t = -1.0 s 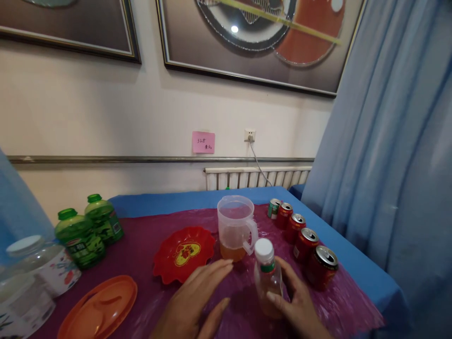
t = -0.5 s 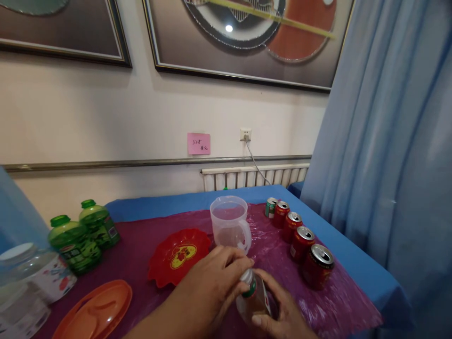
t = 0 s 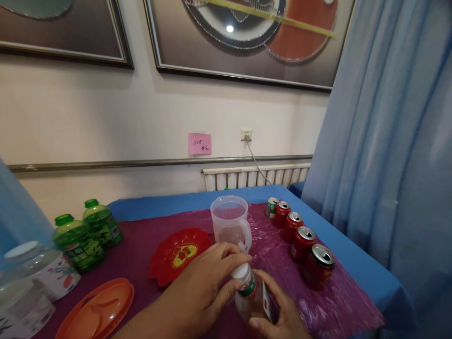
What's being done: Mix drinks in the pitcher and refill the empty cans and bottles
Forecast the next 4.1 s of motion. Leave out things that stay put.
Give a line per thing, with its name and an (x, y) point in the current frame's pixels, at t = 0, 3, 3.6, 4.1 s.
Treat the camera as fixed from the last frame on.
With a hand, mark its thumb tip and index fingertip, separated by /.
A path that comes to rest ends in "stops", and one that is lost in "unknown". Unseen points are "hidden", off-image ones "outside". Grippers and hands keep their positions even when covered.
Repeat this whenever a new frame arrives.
clear plastic bottle with green neck band: (253, 299) (241, 270) (217, 306) (216, 317)
white bottle cap: (242, 273) (158, 317) (182, 307) (179, 317)
left hand: (242, 281)/(257, 264) (161, 332)/(163, 308) (186, 318)/(192, 286) outside/(198, 319)
right hand: (252, 323)/(251, 274) (249, 276)/(258, 242) (227, 316)/(228, 287) (222, 329)/(222, 292)

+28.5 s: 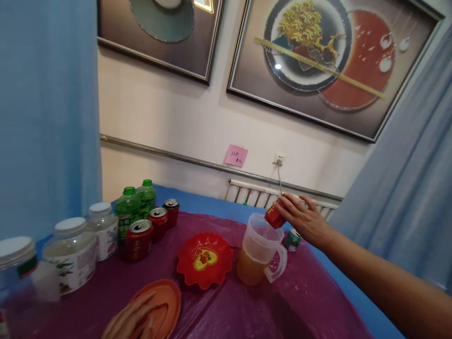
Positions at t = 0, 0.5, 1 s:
red drink can: (278, 214) (275, 218) (290, 215)
right hand: (291, 214)/(272, 205) (286, 218)/(271, 210) (291, 224)/(293, 209)

